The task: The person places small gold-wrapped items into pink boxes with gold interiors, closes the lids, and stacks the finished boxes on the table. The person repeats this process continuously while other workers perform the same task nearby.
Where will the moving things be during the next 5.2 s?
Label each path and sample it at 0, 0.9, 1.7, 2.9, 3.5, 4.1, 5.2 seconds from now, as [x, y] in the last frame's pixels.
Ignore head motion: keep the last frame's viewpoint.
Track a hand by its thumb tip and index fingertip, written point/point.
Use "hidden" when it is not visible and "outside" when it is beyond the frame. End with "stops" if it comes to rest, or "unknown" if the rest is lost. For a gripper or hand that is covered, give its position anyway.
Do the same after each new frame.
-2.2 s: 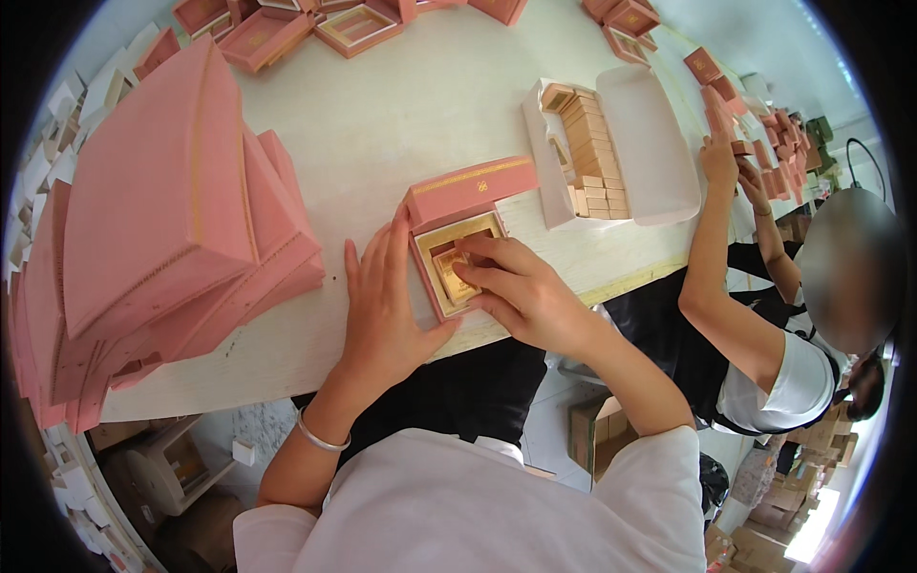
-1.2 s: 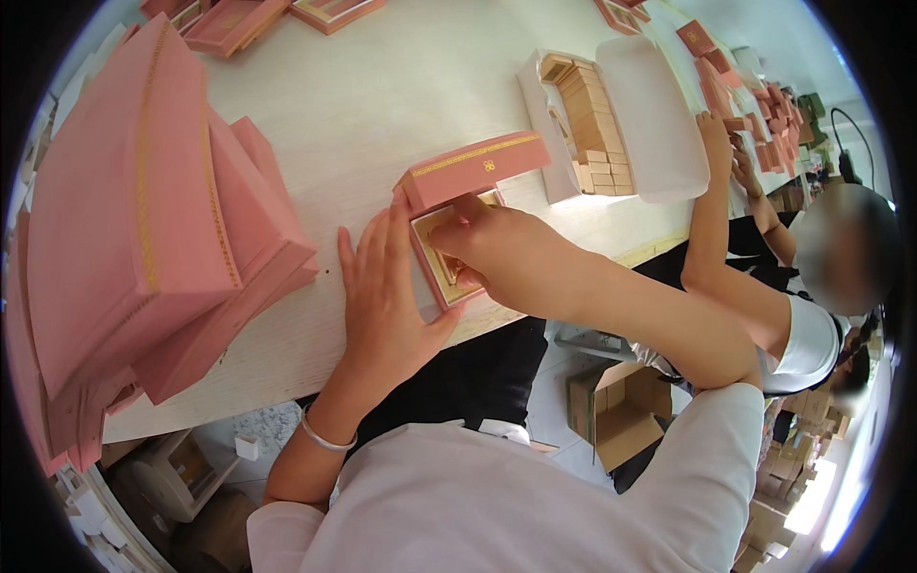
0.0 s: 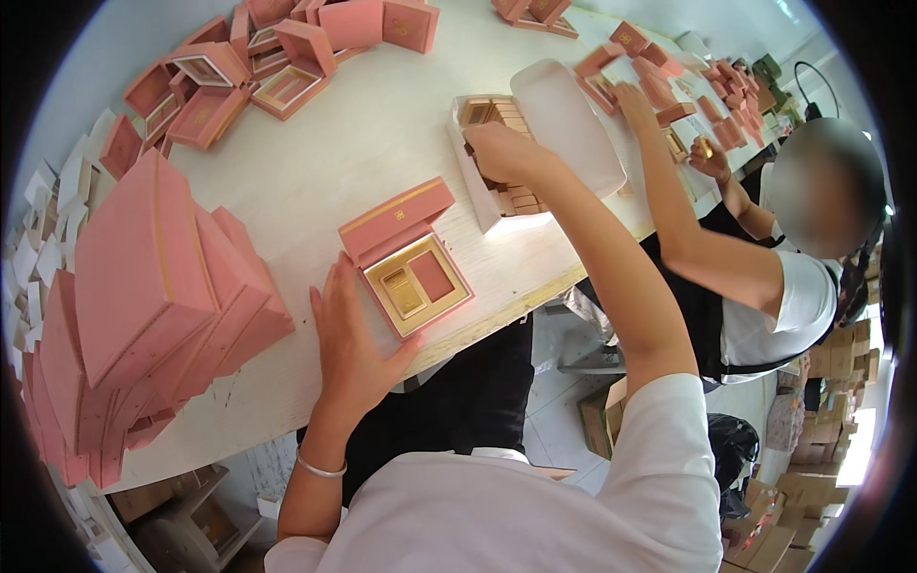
pink hinged gift box: [407, 261] [407, 261] [413, 263] [417, 264] [415, 257] [426, 264] [423, 263]
small gold bar: hidden [460, 310] [439, 279] stops
left hand: [414, 336]/[345, 257] [443, 337]/[427, 294] [421, 336]/[353, 249] [424, 332]/[356, 246] [423, 326]/[355, 242] [430, 331]/[366, 241] [428, 334]/[364, 242]
right hand: [482, 157]/[474, 153] [469, 341]/[458, 296] [455, 311]/[439, 278] [469, 293]/[442, 278] [463, 280]/[427, 268] [472, 311]/[445, 283] [465, 293]/[439, 272]

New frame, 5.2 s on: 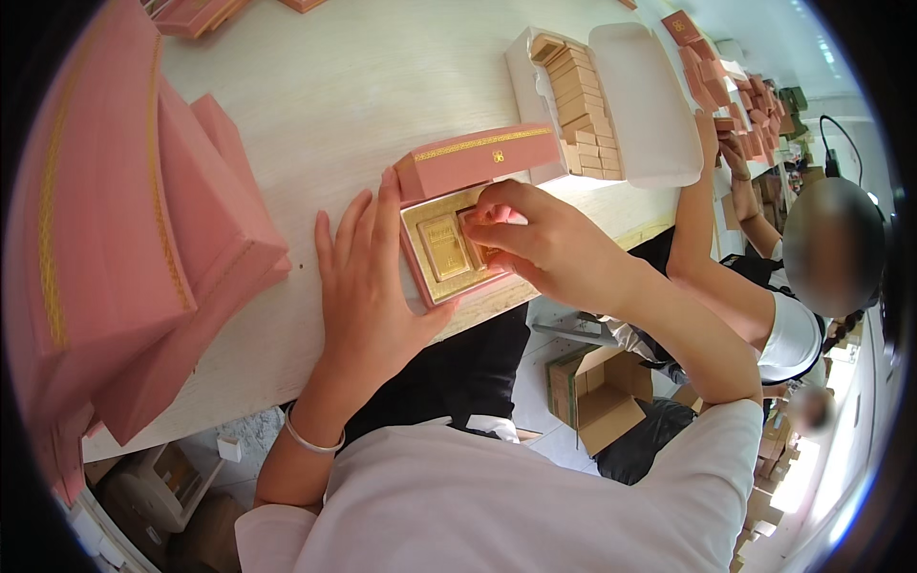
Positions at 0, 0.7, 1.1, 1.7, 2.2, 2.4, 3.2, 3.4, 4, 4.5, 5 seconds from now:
pink hinged gift box: [461, 215] [457, 219] [465, 236] [774, 431] [398, 249] [379, 219] [325, 201] stops
pink hinged gift box: [193, 14] [193, 14] [193, 14] [193, 14] [193, 14] [193, 14] [193, 14] [193, 14] outside outside [461, 75]
pink hinged gift box: outside outside outside outside outside outside outside outside outside outside [509, 1]
right hand: [498, 255]/[474, 227] [508, 243]/[533, 232] [477, 339]/[484, 247] [523, 381]/[702, 322] [528, 234]/[505, 186] [439, 257]/[452, 167] [368, 57]/[384, 9] [275, 32]/outside [331, 5]/outside [371, 21]/outside [473, 116]/[466, 97]

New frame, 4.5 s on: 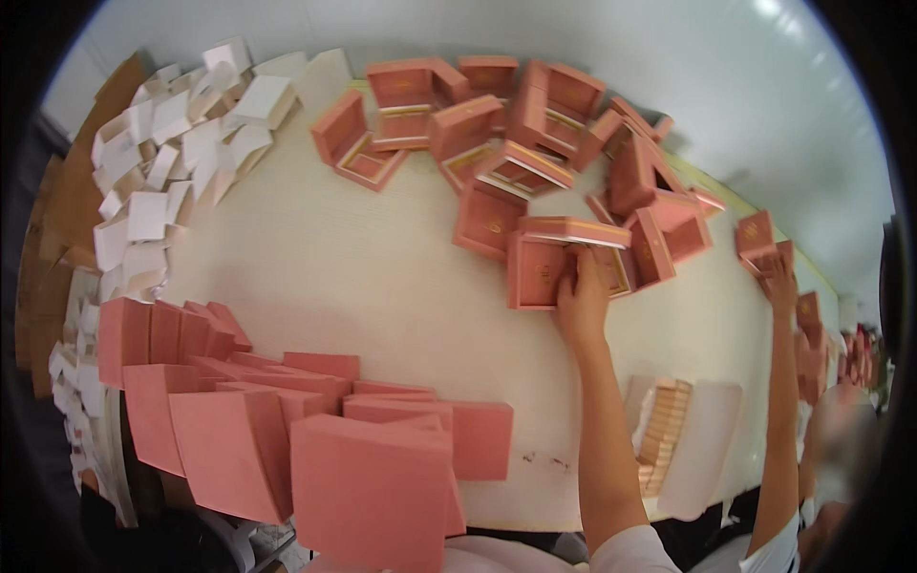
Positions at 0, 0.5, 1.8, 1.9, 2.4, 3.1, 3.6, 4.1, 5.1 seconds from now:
pink hinged gift box: [559, 261] [589, 374] [571, 479] [570, 480] [576, 485] stops
pink hinged gift box: [638, 255] [661, 307] stops
left hand: [463, 456]/[460, 440] [477, 476]/[482, 457] [528, 509]/[543, 492] [527, 511]/[539, 497] [530, 520]/[541, 515] [526, 518]/[534, 513] [522, 507]/[529, 495] [529, 517]/[542, 505] [536, 529]/[540, 512]
right hand: [569, 276]/[570, 252] [596, 395]/[599, 379] [633, 459]/[635, 444] [630, 463]/[626, 451] [626, 463]/[633, 444] [620, 477]/[626, 464] [613, 465]/[617, 446] [614, 466]/[618, 442] [535, 529]/[557, 517]

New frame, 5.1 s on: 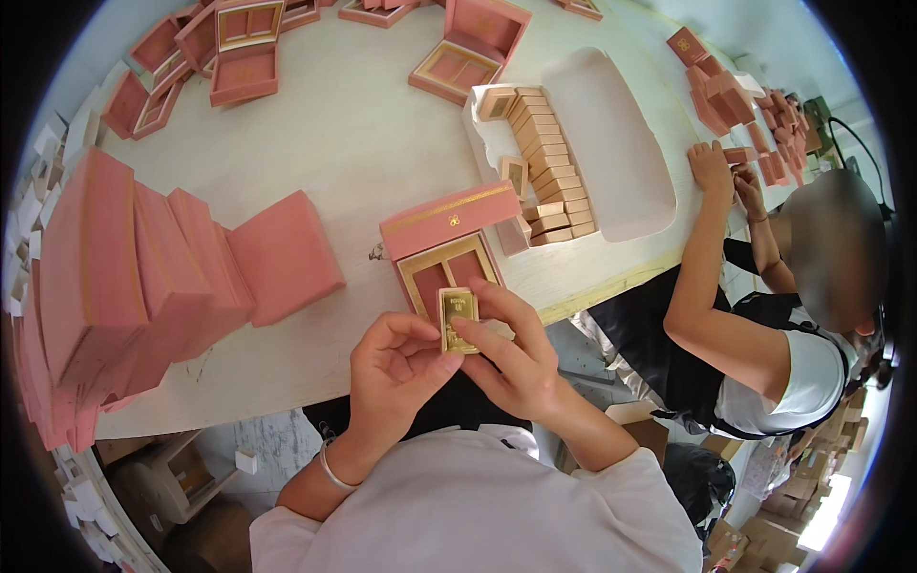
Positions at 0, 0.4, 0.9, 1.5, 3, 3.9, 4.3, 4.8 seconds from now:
pink hinged gift box: [447, 251] [447, 251] [447, 251] [463, 279] [461, 282] [452, 268] [453, 261] [447, 258]
small gold bar: [458, 319] [459, 327] [466, 302] [460, 321] [465, 324] [443, 305] stops
left hand: [444, 355]/[430, 325] [441, 358]/[431, 315] [440, 345]/[390, 269] [461, 354]/[396, 276] [472, 355]/[410, 271] [454, 346]/[388, 275] [458, 338]/[388, 266] [472, 371]/[479, 336]
right hand: [453, 360]/[454, 320] [453, 357]/[455, 324] [478, 333]/[481, 299] [463, 357]/[456, 317] [492, 337]/[469, 302] [553, 207]/[542, 196] [517, 171]/[512, 166] [501, 382]/[508, 308]

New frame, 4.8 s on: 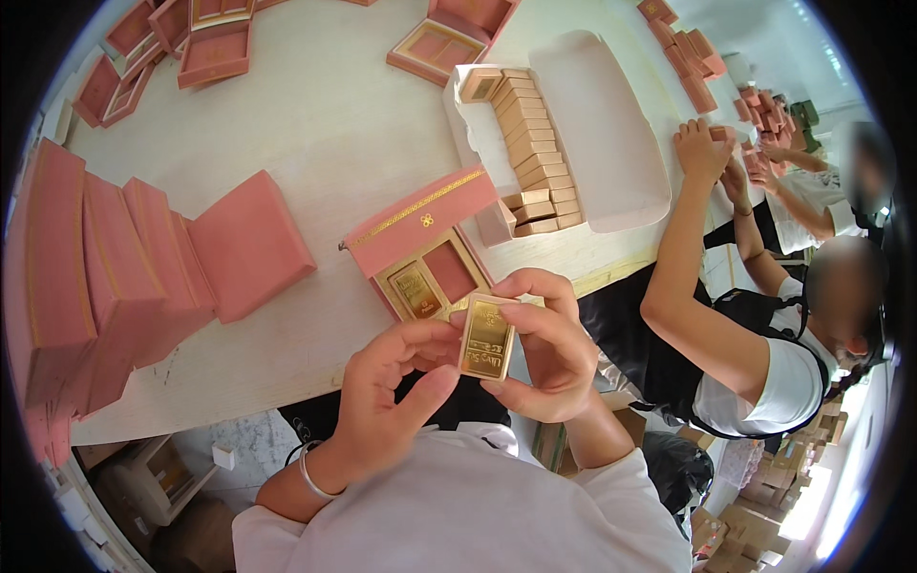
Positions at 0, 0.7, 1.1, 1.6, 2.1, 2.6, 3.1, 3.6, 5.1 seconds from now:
pink hinged gift box: [424, 246] [424, 246] [421, 265] [416, 275] [420, 275] [420, 273] [427, 288] [371, 250] [242, 227]
pink hinged gift box: [451, 36] [451, 36] [451, 36] [451, 36] [451, 36] [451, 36] [451, 36] [451, 36] [415, 271]
small gold bar: [487, 338] [469, 287] [454, 291] [443, 289] [450, 293] [444, 285] hidden hidden hidden
left hand: [449, 374]/[456, 336] [423, 355]/[334, 262] [435, 347]/[351, 255] [425, 349]/[346, 254] [423, 349]/[353, 255] [418, 354]/[347, 253] [426, 350]/[368, 255] [366, 406]/[229, 327] [405, 369]/[376, 317]
right hand: [480, 384]/[489, 308] [465, 315]/[473, 289] [455, 333]/[460, 295] [451, 334]/[439, 300] [464, 313]/[437, 271] [512, 254]/[530, 167] [443, 382]/[433, 321] [419, 257]/[423, 202] [489, 219]/[458, 177]

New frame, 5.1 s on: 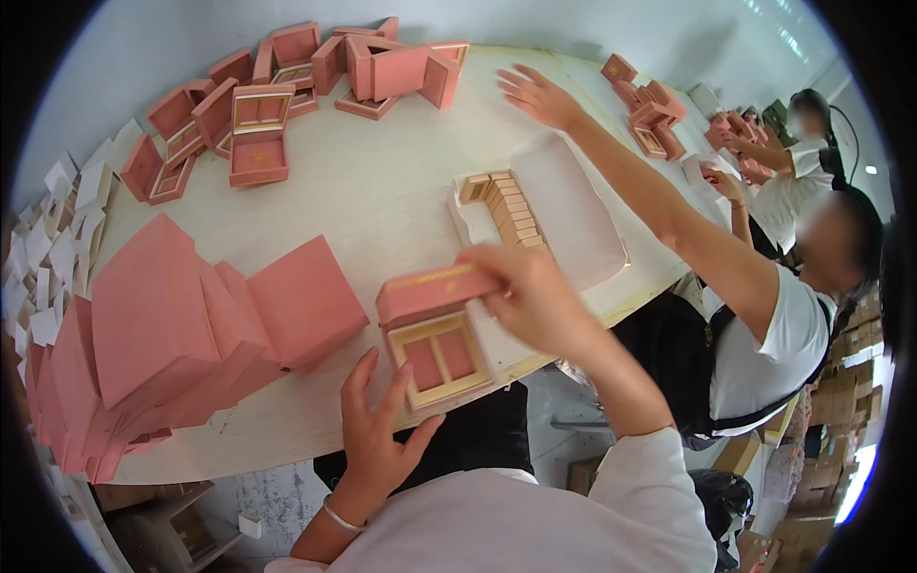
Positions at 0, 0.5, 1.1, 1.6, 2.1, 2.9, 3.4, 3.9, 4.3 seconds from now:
pink hinged gift box: [437, 334] [424, 332] [423, 318] [423, 318] [430, 328] stops
small gold bar: hidden hidden [481, 368] [453, 377] [433, 361] [436, 361] [429, 354] stops
left hand: [434, 413]/[410, 370] [438, 393]/[422, 367] [456, 405]/[430, 344] [431, 390]/[414, 359] [444, 397]/[394, 327] [444, 398]/[407, 334] [438, 394]/[396, 332] [432, 390]/[400, 343] [413, 410]/[409, 398]
right hand: [487, 288]/[461, 260] [518, 284]/[505, 271] [491, 352]/[481, 334] [455, 411]/[449, 374] [455, 393]/[435, 361] [455, 372]/[435, 355] [496, 343]/[503, 335] [498, 250]/[499, 247] [499, 250]/[493, 228]

